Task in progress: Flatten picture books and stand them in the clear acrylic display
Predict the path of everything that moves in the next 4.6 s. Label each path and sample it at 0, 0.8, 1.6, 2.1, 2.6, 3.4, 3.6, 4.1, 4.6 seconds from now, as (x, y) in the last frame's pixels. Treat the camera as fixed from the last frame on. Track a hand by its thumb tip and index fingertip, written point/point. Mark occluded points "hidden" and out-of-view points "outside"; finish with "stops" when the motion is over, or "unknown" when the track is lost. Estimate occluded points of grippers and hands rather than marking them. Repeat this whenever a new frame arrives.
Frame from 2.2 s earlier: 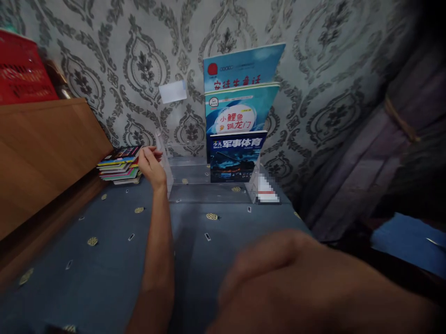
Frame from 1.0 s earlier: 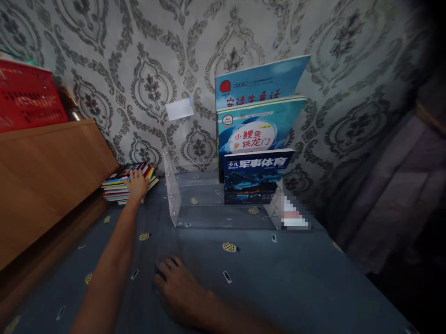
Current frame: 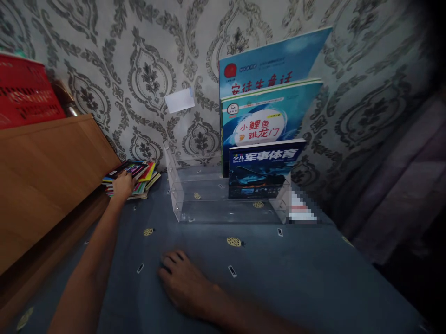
black and magenta picture book: (126, 173) (125, 173) (120, 181) (121, 190) (121, 203) (127, 226) (130, 233) (161, 270) (203, 302)
left hand: (135, 178)/(132, 177) (129, 184)/(126, 181) (125, 194)/(125, 182) (126, 208)/(125, 195) (128, 220)/(126, 207) (137, 233)/(137, 229) (138, 239)/(140, 234) (161, 287)/(168, 263) (193, 333)/(204, 296)
right hand: (163, 284)/(162, 279) (163, 285)/(163, 279) (163, 281)/(163, 280) (161, 284)/(160, 279) (160, 285)/(160, 281) (165, 276)/(158, 272) (171, 274)/(162, 270) (218, 279)/(208, 275) (241, 274)/(230, 268)

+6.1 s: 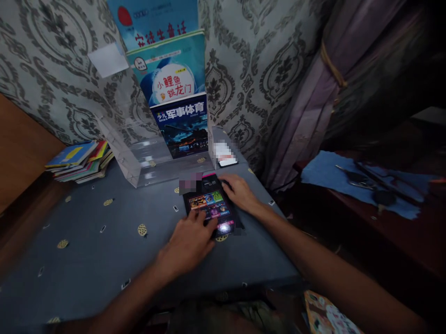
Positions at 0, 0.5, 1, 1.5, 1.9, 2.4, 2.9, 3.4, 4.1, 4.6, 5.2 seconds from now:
left hand: (210, 235)/(217, 218) (196, 200)/(194, 189) (195, 203)/(196, 190) (195, 202)/(196, 190) (183, 193)/(190, 189) (184, 188)/(190, 182) (184, 188)/(191, 184) (185, 188)/(191, 183) (226, 215)/(226, 198) (221, 202)/(224, 188) (220, 201)/(224, 193)
right hand: (223, 184)/(215, 180) (221, 186)/(214, 185) (222, 188)/(215, 187) (221, 188)/(216, 188) (209, 193)/(202, 190) (188, 196)/(184, 191) (212, 187)/(206, 182) (219, 184)/(209, 179) (221, 181)/(209, 177) stops

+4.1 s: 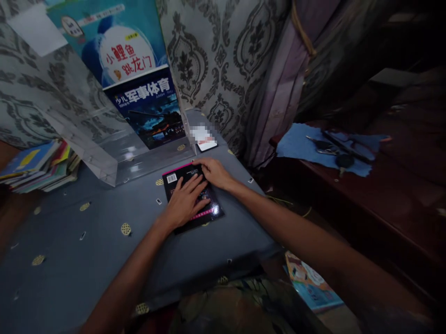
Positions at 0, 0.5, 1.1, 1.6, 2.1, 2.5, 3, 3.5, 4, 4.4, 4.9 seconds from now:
black and magenta picture book: (192, 196) (189, 187) (188, 184) (187, 185) (189, 186) (188, 184) (185, 187) (171, 197) (171, 196) (172, 195) (168, 193)
left hand: (209, 199)/(208, 183) (204, 187)/(205, 173) (202, 186)/(206, 177) (209, 209)/(216, 200) (177, 226)/(183, 213) (174, 227)/(180, 222) (175, 227)/(182, 214) (165, 211)/(162, 211) (191, 185)/(179, 180) (190, 182)/(179, 180) (183, 204)/(187, 189)
right hand: (202, 166)/(190, 164) (203, 163)/(192, 160) (204, 164)/(191, 162) (202, 163)/(191, 162) (202, 166)/(192, 164) (162, 217)/(156, 206) (191, 186)/(189, 176) (189, 189)/(183, 183) (196, 171)/(190, 167) (196, 161)/(191, 157) (199, 161)/(191, 157)

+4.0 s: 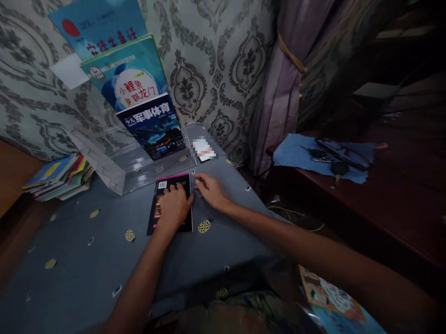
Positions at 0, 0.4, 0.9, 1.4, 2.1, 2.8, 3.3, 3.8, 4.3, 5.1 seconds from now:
black and magenta picture book: (171, 204) (172, 203) (169, 201) (171, 197) (173, 190) stops
left hand: (190, 193)/(180, 189) (189, 191)/(180, 189) (183, 212)/(187, 197) (175, 213)/(179, 197) (168, 208)/(164, 190) (185, 186)/(191, 179) (185, 199)/(199, 193) (142, 190)/(148, 179) (145, 196)/(147, 186) (147, 199)/(151, 194)
right hand: (195, 180)/(190, 177) (196, 171)/(191, 168) (197, 171)/(190, 167) (189, 188)/(183, 179) (190, 187)/(185, 181) (197, 175)/(191, 162) (197, 177)/(189, 169) (196, 181)/(187, 174) stops

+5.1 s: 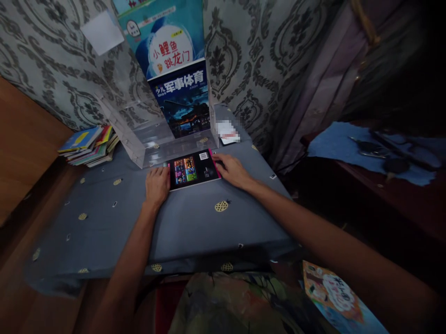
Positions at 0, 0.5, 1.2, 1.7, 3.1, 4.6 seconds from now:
black and magenta picture book: (192, 170) (192, 169) (190, 169) (186, 159) (198, 178) (199, 179)
left hand: (167, 174)/(171, 171) (193, 185)/(190, 168) (192, 186)/(190, 180) (156, 169)/(131, 148) (178, 168)/(179, 164) (178, 167)/(181, 163)
right hand: (217, 165)/(209, 158) (217, 165)/(209, 159) (200, 191)/(199, 176) (207, 165)/(202, 163) (209, 168)/(205, 160) (207, 154)/(199, 154)

